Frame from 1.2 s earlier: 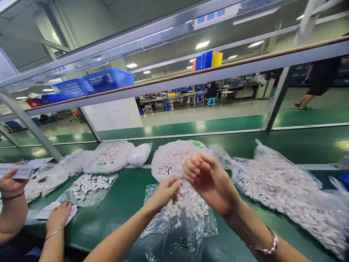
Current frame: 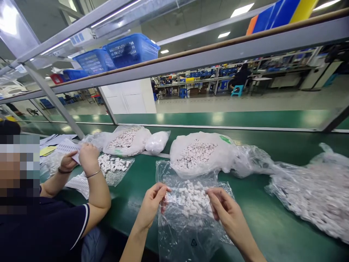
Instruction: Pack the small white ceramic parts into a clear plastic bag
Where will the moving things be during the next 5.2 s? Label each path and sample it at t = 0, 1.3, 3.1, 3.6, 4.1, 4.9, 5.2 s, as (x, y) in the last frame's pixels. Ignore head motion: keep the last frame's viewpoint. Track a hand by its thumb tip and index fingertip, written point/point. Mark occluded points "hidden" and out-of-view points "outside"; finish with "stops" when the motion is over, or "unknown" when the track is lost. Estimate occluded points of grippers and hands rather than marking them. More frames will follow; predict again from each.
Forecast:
clear plastic bag: (190, 226) (182, 213) (160, 204) (146, 202) (130, 200) (146, 205) (147, 205)
handful of white ceramic parts: hidden hidden hidden hidden hidden (262, 224) (245, 222)
left hand: (165, 185)/(169, 192) (150, 169)/(153, 171) (173, 215)/(164, 216) unknown
right hand: (209, 191)/(207, 196) (212, 218)/(212, 217) (183, 210)/(185, 215) (232, 216)/(231, 221) (241, 215)/(238, 217) (253, 210)/(247, 218) (232, 219)/(232, 218)

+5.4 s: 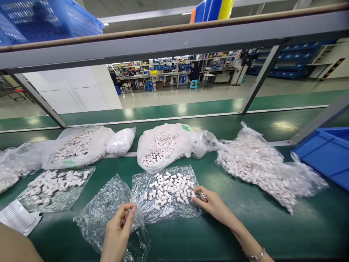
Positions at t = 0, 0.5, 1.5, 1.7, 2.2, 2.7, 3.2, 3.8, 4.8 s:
clear plastic bag: (110, 217) (111, 216) (105, 220) (114, 221) (117, 218) (117, 220) (115, 220) (115, 222) (113, 222)
handful of white ceramic parts: (202, 195) (199, 189) (101, 216) stops
handful of white ceramic parts: hidden hidden hidden hidden (198, 172) (196, 180) (196, 195) (200, 194) (192, 197)
left hand: (135, 208)/(135, 207) (135, 206)/(134, 206) (136, 206)/(140, 203) (138, 202)/(140, 205) (143, 202)/(144, 206) (140, 203)/(141, 207) stops
right hand: (194, 197)/(196, 197) (193, 188)/(192, 183) (135, 243)/(130, 239) (179, 185)/(177, 186) (199, 168)/(193, 171) (192, 179)/(191, 181) (189, 196)/(189, 191) (192, 191)/(195, 199) (187, 195)/(189, 199)

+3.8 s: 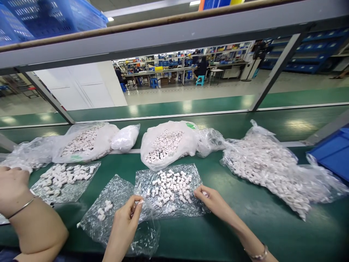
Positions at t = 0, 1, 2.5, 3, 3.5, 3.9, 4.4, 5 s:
clear plastic bag: (118, 216) (116, 216) (115, 215) (117, 222) (116, 207) (118, 211) stops
handful of white ceramic parts: (204, 194) (195, 196) hidden hidden hidden hidden hidden hidden
left hand: (143, 200)/(143, 202) (141, 201)/(142, 203) (136, 196)/(137, 195) (144, 202)/(144, 199) (143, 200)/(144, 201) stops
right hand: (195, 190)/(199, 198) (190, 194)/(192, 197) (154, 241)/(146, 246) unknown

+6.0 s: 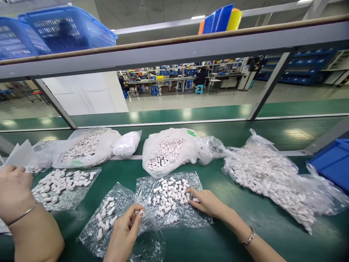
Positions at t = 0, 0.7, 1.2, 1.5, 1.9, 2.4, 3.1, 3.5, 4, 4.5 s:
clear plastic bag: (120, 224) (119, 224) (113, 227) (111, 230) (121, 227) stops
handful of white ceramic parts: (194, 198) (192, 186) (186, 198) hidden hidden hidden hidden hidden hidden hidden
handful of white ceramic parts: hidden hidden hidden hidden hidden (190, 175) (200, 189) (192, 197) (191, 195) (201, 191)
left hand: (143, 210)/(143, 212) (141, 210)/(142, 213) (142, 196)/(143, 197) (149, 205)/(152, 201) (142, 203)/(144, 205) (142, 207)/(144, 209) stops
right hand: (189, 202)/(187, 195) (187, 186)/(188, 187) (178, 199)/(180, 208) unknown

